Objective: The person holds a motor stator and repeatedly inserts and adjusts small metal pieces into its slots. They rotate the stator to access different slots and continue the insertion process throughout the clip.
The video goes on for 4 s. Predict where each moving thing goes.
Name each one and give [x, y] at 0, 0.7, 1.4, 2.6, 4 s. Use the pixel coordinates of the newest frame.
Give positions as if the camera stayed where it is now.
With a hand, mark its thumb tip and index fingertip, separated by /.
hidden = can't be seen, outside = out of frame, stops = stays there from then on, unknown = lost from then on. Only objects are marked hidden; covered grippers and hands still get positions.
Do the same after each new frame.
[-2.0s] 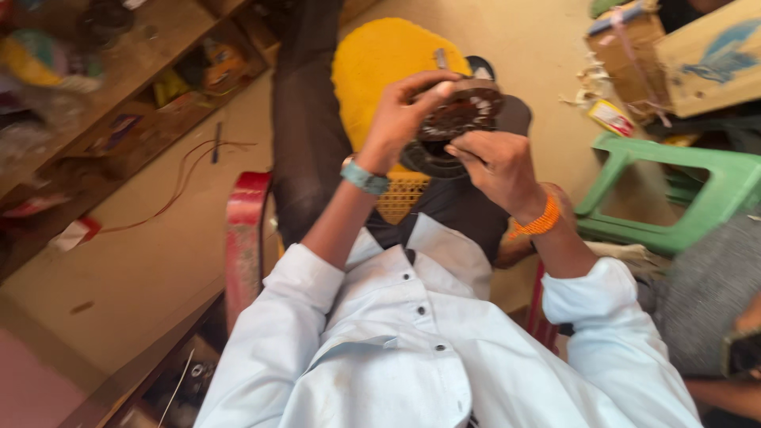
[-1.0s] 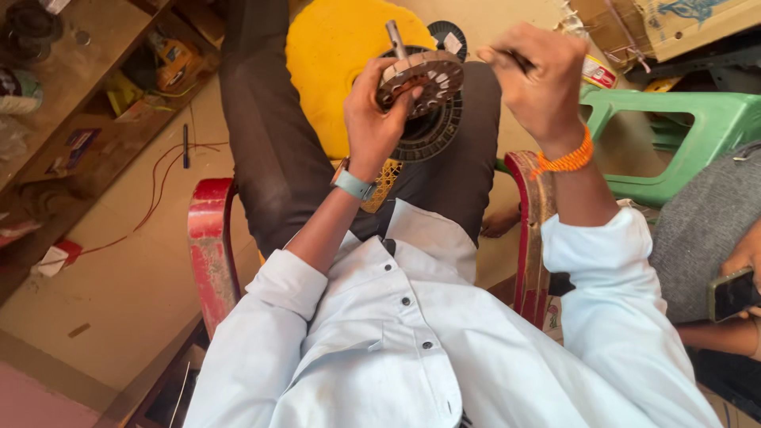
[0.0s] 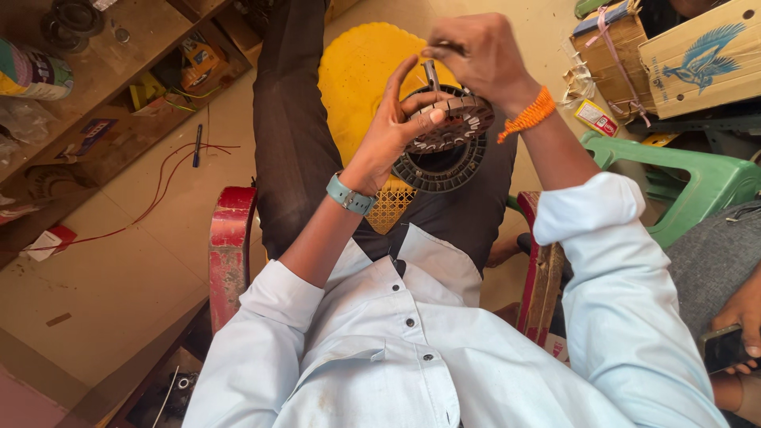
left hand: [439, 116]/[417, 57] [440, 116]/[444, 97] [445, 131]/[437, 104] [443, 131]/[432, 109] [445, 131]/[431, 106]
right hand: [427, 51]/[438, 48] [450, 170]/[456, 167] [493, 180]/[489, 174] [500, 156]/[498, 157] [438, 63]/[442, 60]

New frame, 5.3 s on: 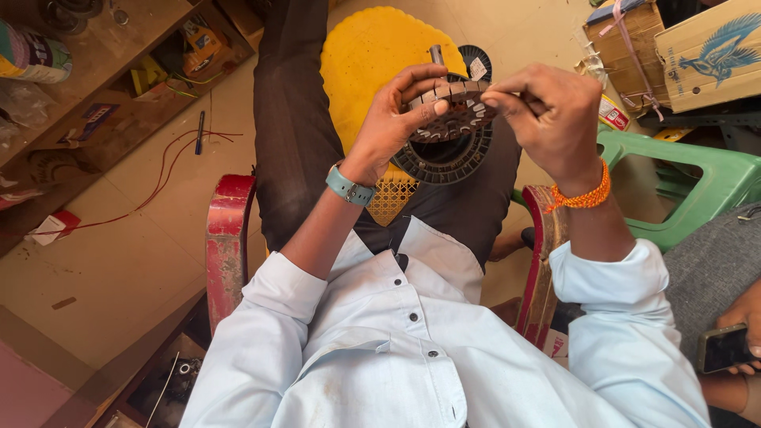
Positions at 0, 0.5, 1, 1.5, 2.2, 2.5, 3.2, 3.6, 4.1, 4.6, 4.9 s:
left hand: [445, 108]/[442, 67] [451, 119]/[443, 75] [450, 117]/[437, 97] [452, 115]/[436, 95] [447, 103]/[412, 40] [445, 103]/[413, 38] [443, 103]/[408, 45] [455, 125]/[432, 65] [453, 113]/[435, 94] [454, 115]/[438, 93] [455, 110]/[403, 40]
right hand: [485, 91]/[500, 93] [448, 176]/[452, 175] [526, 86]/[529, 85] [489, 60]/[497, 63] [434, 49]/[443, 41] [453, 35]/[466, 29] [460, 113]/[466, 110] [470, 158]/[467, 156] [514, 89]/[513, 86] [462, 41]/[470, 38] [435, 41]/[441, 33]

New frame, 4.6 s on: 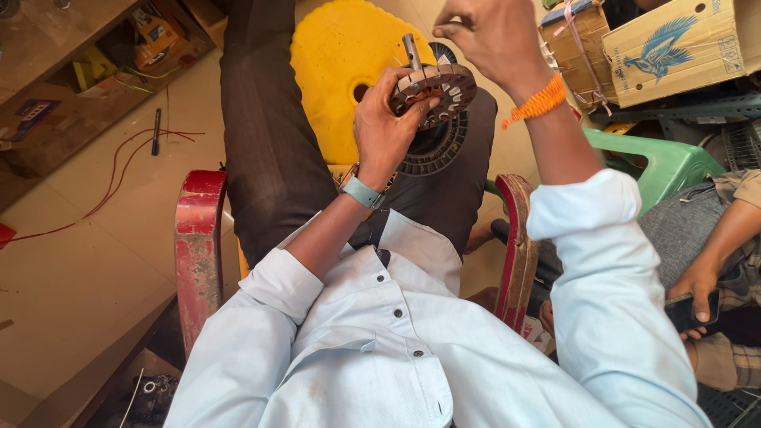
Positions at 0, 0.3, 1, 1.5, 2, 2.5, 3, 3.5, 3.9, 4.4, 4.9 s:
left hand: [433, 102]/[417, 81] [434, 97]/[380, 27] [425, 87]/[419, 57] [422, 87]/[428, 66] [436, 106]/[423, 68] [430, 98]/[413, 80] [431, 97]/[416, 78] [431, 100]/[413, 85] [428, 92]/[417, 44] [427, 87]/[426, 69] [425, 87]/[424, 70]
right hand: [438, 30]/[446, 27] [410, 30]/[416, 23] [446, 95]/[452, 95] [446, 91]/[451, 92] [441, 151]/[440, 148] [483, 49]/[484, 52] [465, 32]/[468, 33] [419, 29]/[427, 21] [415, 18]/[422, 13] [445, 105]/[448, 101] [439, 104]/[436, 101]

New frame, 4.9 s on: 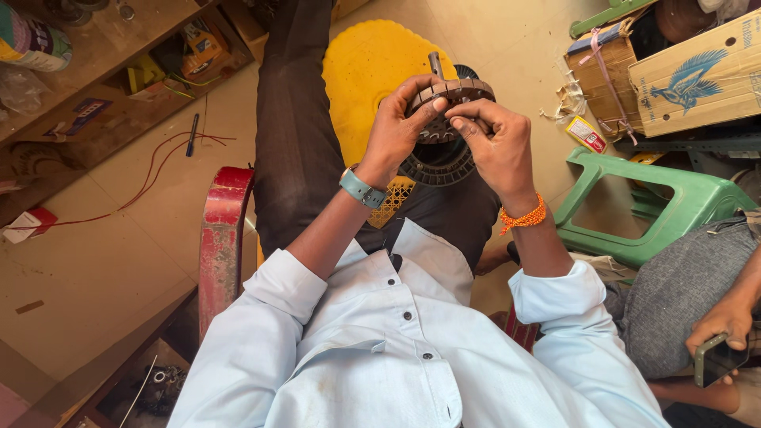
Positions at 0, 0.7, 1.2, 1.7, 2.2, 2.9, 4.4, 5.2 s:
left hand: [444, 102]/[444, 86] [444, 100]/[443, 82] [451, 113]/[435, 87] [451, 112]/[429, 89] [450, 114]/[428, 93] [447, 101]/[417, 49] [453, 114]/[436, 92] [440, 101]/[421, 58]
right hand: [456, 118]/[453, 115] [466, 160]/[461, 154] [525, 126]/[523, 128] [492, 46]/[485, 42] [444, 24]/[449, 23] [472, 54]/[473, 50] [476, 53]/[474, 53] [433, 47]/[436, 43]

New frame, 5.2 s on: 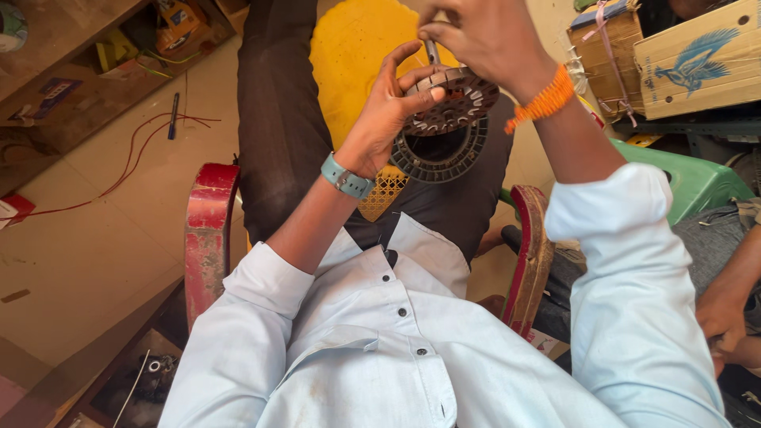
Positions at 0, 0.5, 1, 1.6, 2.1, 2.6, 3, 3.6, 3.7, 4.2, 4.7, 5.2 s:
round slotted metal motor stator with shaft: [449, 101] [444, 101] [445, 101] [452, 101] [449, 100] [451, 97] [459, 153] [464, 150] [466, 152] [459, 130] [457, 130] [452, 123]
left hand: [439, 94]/[418, 44] [440, 93]/[414, 45] [439, 95]/[436, 66] [443, 99]/[447, 70] [444, 104]/[428, 79] [446, 106]/[432, 83] [443, 177]/[453, 169] [458, 173]/[439, 131] [454, 177]/[441, 129] [457, 154]/[416, 65] [450, 151]/[442, 95] [445, 139]/[441, 101]
right hand: [432, 34]/[435, 28] [461, 99]/[465, 99] [469, 99]/[472, 98] [451, 151]/[450, 148] [508, 84]/[508, 83] [474, 45]/[476, 40] [485, 96]/[481, 93] [500, 76]/[517, 71] [480, 69]/[490, 70] [509, 134]/[514, 138] [470, 173]/[479, 169] [467, 186]/[470, 189]

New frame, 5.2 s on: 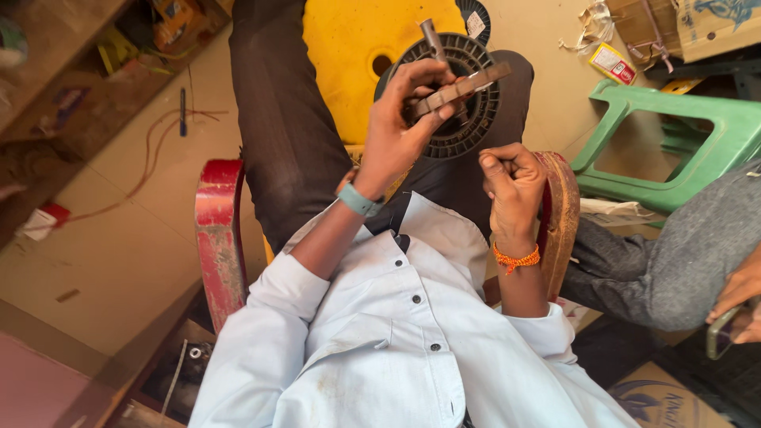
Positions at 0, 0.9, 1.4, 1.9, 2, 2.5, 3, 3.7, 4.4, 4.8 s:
round slotted metal motor stator with shaft: [458, 92] [452, 85] [415, 111] [416, 104] [412, 104] [414, 103] [415, 104] [408, 109] [414, 106] [417, 104]
thin copper winding wire: hidden hidden hidden hidden hidden [409, 66] [403, 51] [393, 135] hidden hidden
left hand: [452, 109]/[445, 68] [422, 79]/[442, 64] [383, 124]/[414, 83] [395, 112]/[399, 91] [394, 116]/[395, 95] [395, 106]/[371, 13] [405, 95]/[400, 27] [391, 109]/[406, 91] [404, 113]/[421, 100] [408, 116]/[422, 100]
right hand: [481, 157]/[484, 160] [488, 161]/[500, 140] [446, 128]/[443, 99] [435, 96]/[433, 87] [429, 80]/[427, 74] [415, 55]/[416, 45] [422, 35]/[423, 29] [391, 155]/[394, 152] [458, 127]/[459, 128] [441, 141]/[448, 142]

